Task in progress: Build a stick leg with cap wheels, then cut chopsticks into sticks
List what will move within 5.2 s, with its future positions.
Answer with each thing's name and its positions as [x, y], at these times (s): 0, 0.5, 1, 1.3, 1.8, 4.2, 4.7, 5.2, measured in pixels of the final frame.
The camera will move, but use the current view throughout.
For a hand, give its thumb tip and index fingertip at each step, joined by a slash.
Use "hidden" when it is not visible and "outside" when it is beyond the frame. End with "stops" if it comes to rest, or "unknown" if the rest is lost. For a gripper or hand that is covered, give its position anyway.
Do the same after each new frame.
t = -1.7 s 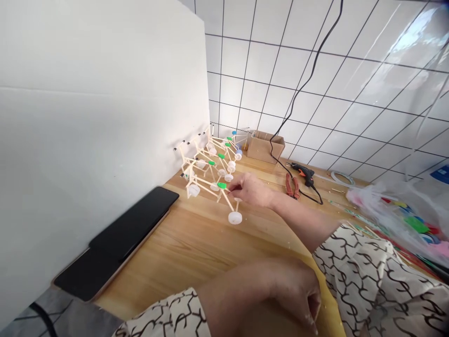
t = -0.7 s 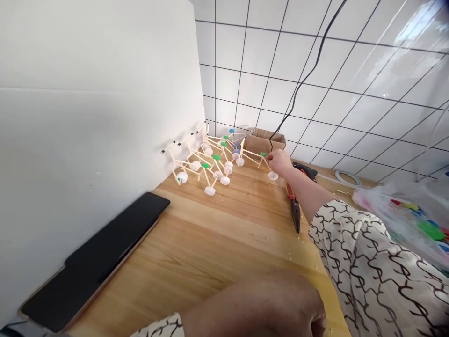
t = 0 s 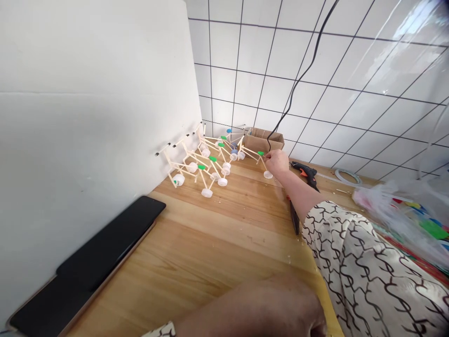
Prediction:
left hand: outside outside outside outside [333, 308]/[336, 313] [332, 282]/[333, 287] [320, 268]/[322, 266] [341, 272]/[336, 263]
right hand: [264, 158]/[264, 158] [264, 160]/[262, 158] [295, 182]/[289, 183] [337, 261]/[331, 265] [336, 292]/[324, 296] outside unknown

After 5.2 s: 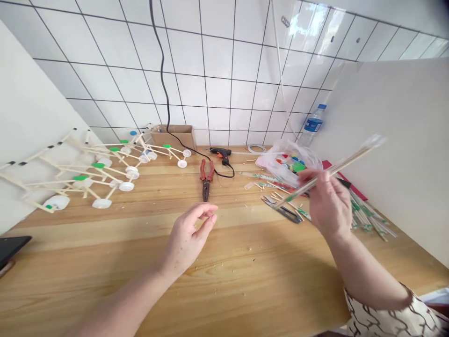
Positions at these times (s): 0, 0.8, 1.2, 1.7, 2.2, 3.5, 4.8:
wooden chopstick: hidden [250, 215] [247, 220] [257, 219] [252, 226] hidden [199, 224]
wooden chopstick: hidden [251, 216] [248, 221] [258, 221] [254, 227] hidden [202, 223]
clear chopstick wrapper with green print: hidden [250, 216] [247, 221] [242, 233] [237, 240] [184, 273] [237, 266]
left hand: [214, 216]/[217, 212] [229, 228]/[233, 247] [231, 232]/[230, 253] [237, 237]/[234, 258] [243, 235]/[248, 231] [224, 220]/[218, 239] [209, 206]/[208, 220]

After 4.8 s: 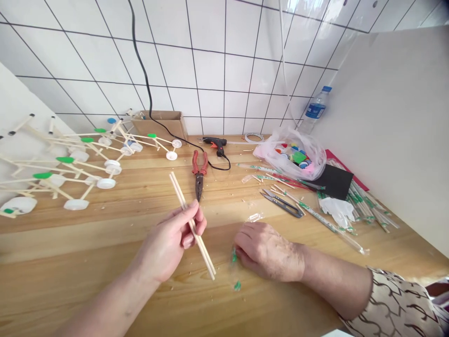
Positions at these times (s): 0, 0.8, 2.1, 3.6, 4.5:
red-handled pliers: [199, 174] [199, 174] [195, 174] [106, 193] [106, 193]
wooden chopstick: [191, 226] [168, 209] [161, 207] [133, 195] [147, 199]
wooden chopstick: [194, 225] [171, 208] [164, 206] [136, 195] [150, 199]
left hand: [202, 204]/[202, 221] [182, 189]/[183, 205] [173, 186]/[178, 197] [145, 177]/[154, 186] [156, 181]/[166, 190]
right hand: [239, 245]/[242, 252] [248, 234]/[237, 210] [192, 176]/[198, 171] [231, 183]/[234, 169] [223, 189]/[234, 172]

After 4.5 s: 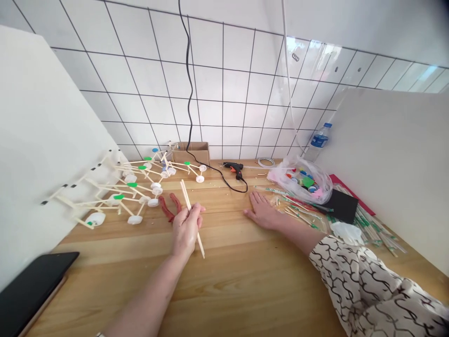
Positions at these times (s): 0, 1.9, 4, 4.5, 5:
wooden chopstick: [192, 218] [191, 219] [205, 227] [206, 228] [209, 229]
wooden chopstick: [194, 218] [192, 216] [209, 226] [210, 226] [214, 226]
left hand: [199, 204]/[204, 211] [198, 202]/[203, 211] [217, 211]/[219, 220] [217, 211]/[219, 222] [220, 213]/[221, 225]
right hand: [244, 209]/[251, 194] [207, 186]/[207, 182] [288, 251]/[291, 249] [333, 306]/[339, 302] [278, 235]/[273, 230]

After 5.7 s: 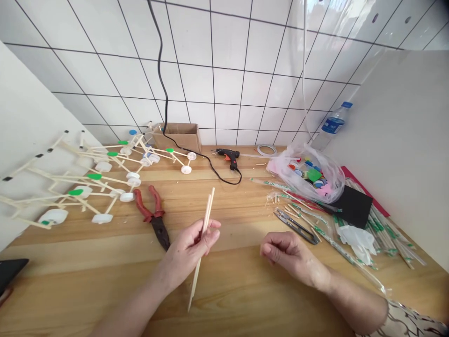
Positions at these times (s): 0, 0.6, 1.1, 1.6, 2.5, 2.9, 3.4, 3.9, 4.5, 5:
wooden chopstick: [203, 242] [222, 228] [222, 228] [222, 228] [222, 228] [222, 228] [179, 242] [186, 239] [204, 265] [221, 285]
wooden chopstick: [200, 255] [202, 278] [202, 278] [202, 278] [202, 278] [202, 278] [202, 278] [202, 278] [212, 282] [224, 287]
left hand: [218, 229]/[219, 231] [244, 267]/[245, 264] [242, 278]/[245, 297] [239, 280]/[238, 285] unknown
right hand: [263, 245]/[268, 262] [256, 280]/[253, 285] [255, 300]/[240, 279] [251, 292]/[239, 259] [255, 259]/[262, 272] [251, 271]/[260, 282] [250, 272]/[257, 281] [250, 273]/[255, 283] [249, 270]/[255, 283] [246, 281]/[239, 284]

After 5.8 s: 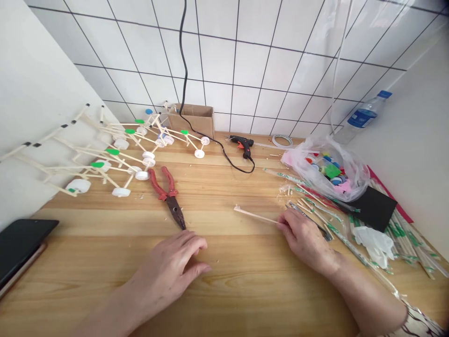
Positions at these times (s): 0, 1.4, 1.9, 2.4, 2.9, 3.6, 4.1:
red-handled pliers: [170, 198] [172, 198] [215, 205] [254, 246] [255, 233] [256, 230] [256, 229]
wooden chopstick: [270, 220] [280, 220] stops
small clear plastic scrap: [237, 207] [210, 212] hidden hidden hidden hidden hidden
left hand: [205, 259]/[203, 253] [188, 188]/[166, 204] [209, 207]/[214, 202] [238, 246]/[255, 233] [216, 213]/[211, 214] [182, 195]/[183, 197] [165, 188]/[166, 189]
right hand: [281, 222]/[282, 230] [274, 231]/[269, 225] [277, 237]/[273, 218] [263, 261]/[257, 262] [268, 256]/[262, 256] [269, 254]/[263, 255] [270, 254]/[261, 251]

